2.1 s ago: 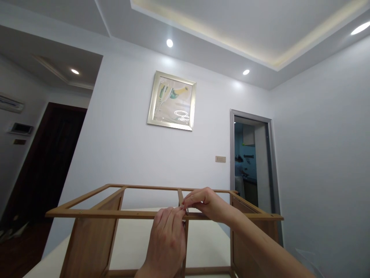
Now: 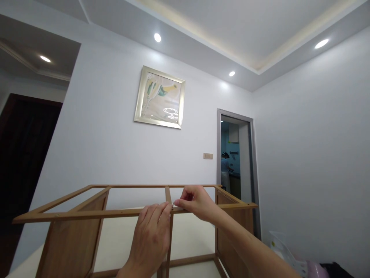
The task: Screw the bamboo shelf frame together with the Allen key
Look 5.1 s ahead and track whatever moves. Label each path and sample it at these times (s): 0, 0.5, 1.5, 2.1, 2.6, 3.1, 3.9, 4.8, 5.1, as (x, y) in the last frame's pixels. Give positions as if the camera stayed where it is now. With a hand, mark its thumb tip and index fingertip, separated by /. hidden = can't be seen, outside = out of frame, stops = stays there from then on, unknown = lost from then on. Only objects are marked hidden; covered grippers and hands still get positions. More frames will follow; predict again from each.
small metal Allen key: (174, 205) (174, 206) (166, 209) (158, 203) (164, 201) (162, 201) (169, 202) (174, 204) (174, 205)
left hand: (165, 216)/(174, 206) (169, 216)/(175, 208) (163, 217)/(162, 205) (155, 215)/(155, 207) (154, 215)/(154, 207) (155, 215)/(154, 207) (153, 215)/(154, 207) (157, 213)/(155, 208) (157, 213)/(155, 207)
right hand: (174, 202)/(183, 205) (177, 205)/(180, 210) (165, 212)/(170, 213) (163, 200)/(168, 208) (167, 203)/(167, 210) (168, 203)/(169, 204) (170, 202)/(163, 202) (177, 201)/(175, 203) (178, 202)/(176, 206)

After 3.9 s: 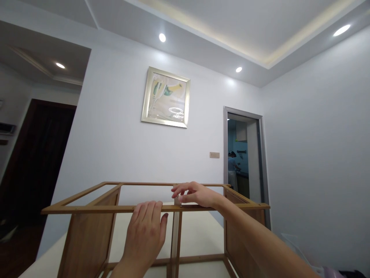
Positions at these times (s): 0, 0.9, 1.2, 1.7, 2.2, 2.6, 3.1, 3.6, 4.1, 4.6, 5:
small metal Allen key: (178, 199) (183, 202) (183, 202) (183, 203) (183, 206) (182, 209) (180, 205) (183, 208) (181, 208) (174, 206) (173, 208)
right hand: (179, 200)/(173, 199) (186, 199)/(184, 201) (187, 200)/(185, 204) (189, 202)/(185, 207) (189, 213)/(182, 220) (186, 212)/(179, 215) (187, 211)/(173, 205) (186, 210)/(179, 207) (181, 208)/(178, 209) (173, 205)/(176, 211) (172, 208)/(174, 212)

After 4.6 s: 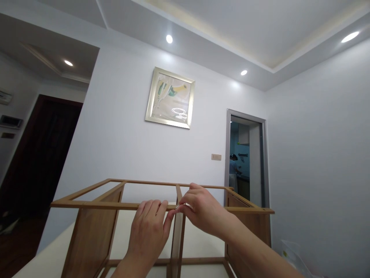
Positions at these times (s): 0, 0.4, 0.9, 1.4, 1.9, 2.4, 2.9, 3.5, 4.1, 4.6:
bamboo shelf frame: (178, 238) (178, 237) (178, 237) (179, 239) (184, 240) (187, 238) (172, 230) (171, 229) (171, 226) (172, 225)
small metal Allen key: (179, 206) (178, 208) (178, 205) (180, 201) (233, 185) (267, 202) (257, 205) (245, 197) (244, 203) (244, 202)
left hand: (171, 209)/(169, 206) (170, 209)/(169, 205) (171, 209)/(169, 204) (171, 209)/(169, 204) (179, 212)/(181, 199) (245, 217)/(245, 206) (226, 212)/(222, 208) (235, 218)/(236, 208) stops
right hand: (178, 205)/(181, 211) (177, 207)/(179, 212) (180, 204)/(179, 209) (187, 196)/(175, 203) (235, 192)/(232, 192) (270, 200)/(264, 200) (262, 204)/(255, 206) (246, 196)/(243, 199) (245, 193)/(243, 193) (245, 194)/(242, 194)

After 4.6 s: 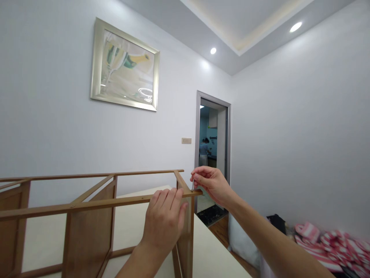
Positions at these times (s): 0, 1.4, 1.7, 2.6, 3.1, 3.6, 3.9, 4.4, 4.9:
right hand: (194, 175)/(192, 175) (188, 173)/(190, 176) (184, 171)/(184, 174) (193, 176)/(192, 173) (190, 175)/(199, 177) (199, 174)/(191, 171) (195, 175)/(191, 176) (186, 172)/(192, 174) (186, 172)/(185, 174)

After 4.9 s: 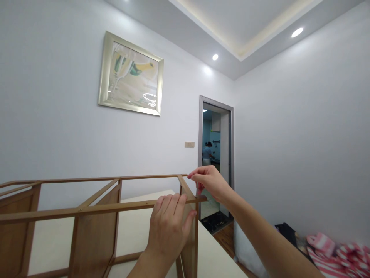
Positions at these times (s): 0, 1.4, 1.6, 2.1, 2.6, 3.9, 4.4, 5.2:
right hand: (190, 177)/(189, 180) (194, 180)/(199, 186) (194, 181)/(198, 183) (200, 181)/(194, 179) (192, 180)/(196, 184) (194, 177)/(194, 182) (201, 179)/(199, 181) (195, 188)/(191, 193)

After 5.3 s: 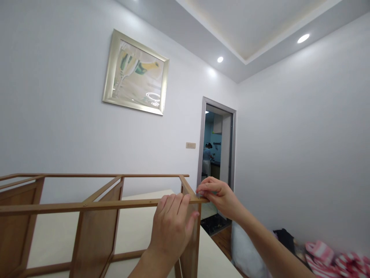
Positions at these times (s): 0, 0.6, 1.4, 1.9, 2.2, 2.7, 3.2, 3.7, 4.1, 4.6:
bamboo shelf frame: (98, 235) (97, 235) (97, 234) (97, 234) (97, 235) (94, 252) (88, 261) (95, 256) (94, 254) (122, 223)
small metal Allen key: (199, 194) (199, 192) (201, 196) (201, 196) (203, 194) (200, 193) (211, 223) (199, 269) outside hidden
left hand: (193, 208)/(191, 197) (193, 208)/(192, 197) (193, 208)/(191, 197) (193, 207)/(191, 197) (193, 208)/(191, 197) (189, 210)/(191, 198) (186, 220)/(188, 195) outside outside outside
right hand: (200, 189)/(195, 193) (200, 191)/(197, 191) (202, 190)/(212, 189) (204, 190)/(212, 189) (204, 190)/(201, 191) (203, 188)/(199, 194) (218, 221)/(214, 216) outside/(196, 277) outside (200, 230)/(202, 235)

